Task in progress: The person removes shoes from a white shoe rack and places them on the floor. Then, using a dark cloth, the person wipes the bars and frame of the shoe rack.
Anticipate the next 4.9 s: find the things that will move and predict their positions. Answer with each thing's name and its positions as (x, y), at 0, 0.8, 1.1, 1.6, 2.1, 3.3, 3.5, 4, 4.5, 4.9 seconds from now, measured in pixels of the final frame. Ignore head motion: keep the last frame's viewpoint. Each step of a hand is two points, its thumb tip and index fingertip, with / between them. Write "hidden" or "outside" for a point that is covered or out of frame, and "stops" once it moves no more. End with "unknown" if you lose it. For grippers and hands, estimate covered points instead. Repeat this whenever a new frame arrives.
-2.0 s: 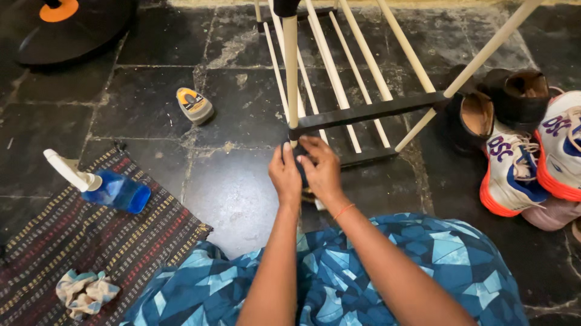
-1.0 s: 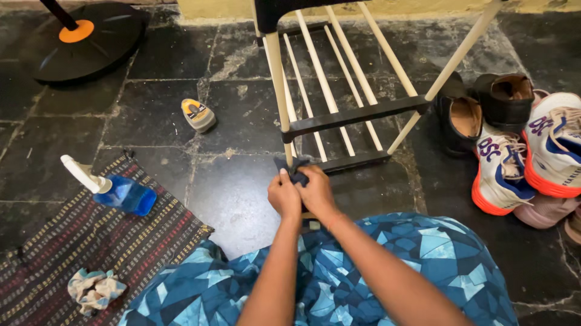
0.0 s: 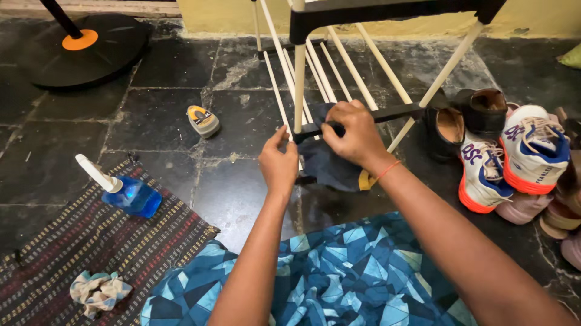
dark cloth with yellow trim: (332, 163) (322, 155) (330, 173) (347, 165) (399, 164) (395, 149) (393, 149) (379, 163) (381, 155) (372, 156)
left hand: (291, 141)/(287, 127) (292, 144)/(292, 127) (292, 145)/(292, 127) (293, 145)/(291, 127) (325, 158)/(324, 159) (381, 146)/(386, 112) stops
right hand: (327, 130)/(330, 125) (304, 112)/(305, 105) (322, 138)/(317, 131) (359, 126)/(348, 113) (426, 123)/(419, 112) (405, 136)/(428, 115) (403, 129)/(416, 115) (390, 145)/(399, 136) (392, 135)/(403, 127) (385, 143)/(394, 137)

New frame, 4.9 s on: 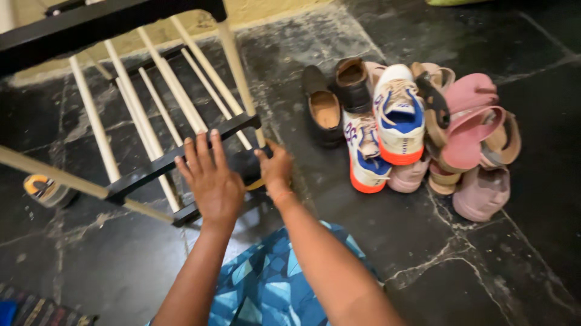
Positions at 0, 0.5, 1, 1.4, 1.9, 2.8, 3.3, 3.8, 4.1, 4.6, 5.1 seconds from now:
dark cloth with yellow trim: (247, 168) (249, 169) (226, 87) (244, 148) (141, 186) (99, 214) (100, 216) (91, 217) (94, 216) (97, 213) (39, 193)
left hand: (226, 171)/(212, 132) (225, 170)/(212, 134) (228, 175)/(216, 138) (232, 184)/(215, 143) (130, 218)/(124, 216) outside outside outside outside outside outside
right hand: (255, 150)/(265, 139) (261, 153)/(272, 142) (220, 54)/(239, 16) (258, 119)/(268, 107) (146, 135)/(148, 120) (15, 141)/(39, 125) (12, 147)/(34, 131) (14, 148)/(28, 135) (11, 148)/(21, 136) (47, 120)/(80, 115) outside

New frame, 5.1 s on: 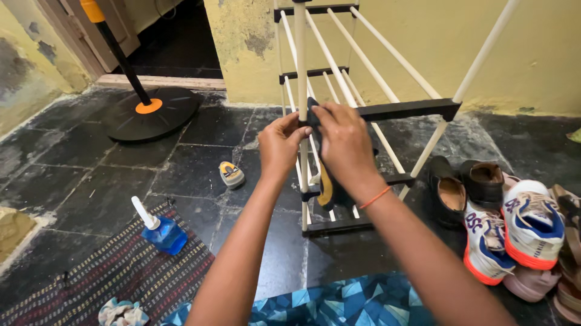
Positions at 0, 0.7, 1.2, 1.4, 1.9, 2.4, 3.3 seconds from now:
dark cloth with yellow trim: (327, 172) (326, 174) (379, 159) (386, 170) (436, 163) (421, 161) (417, 166)
left hand: (308, 130)/(300, 113) (310, 132)/(297, 116) (309, 133)/(297, 117) (307, 132)/(296, 117) (385, 133)/(385, 110) (394, 125)/(391, 117) (381, 126)/(379, 103)
right hand: (327, 131)/(317, 111) (357, 128)/(349, 109) (342, 131)/(336, 110) (404, 127)/(402, 103) (465, 123)/(456, 108) (445, 113)/(456, 102) (434, 109)/(444, 107)

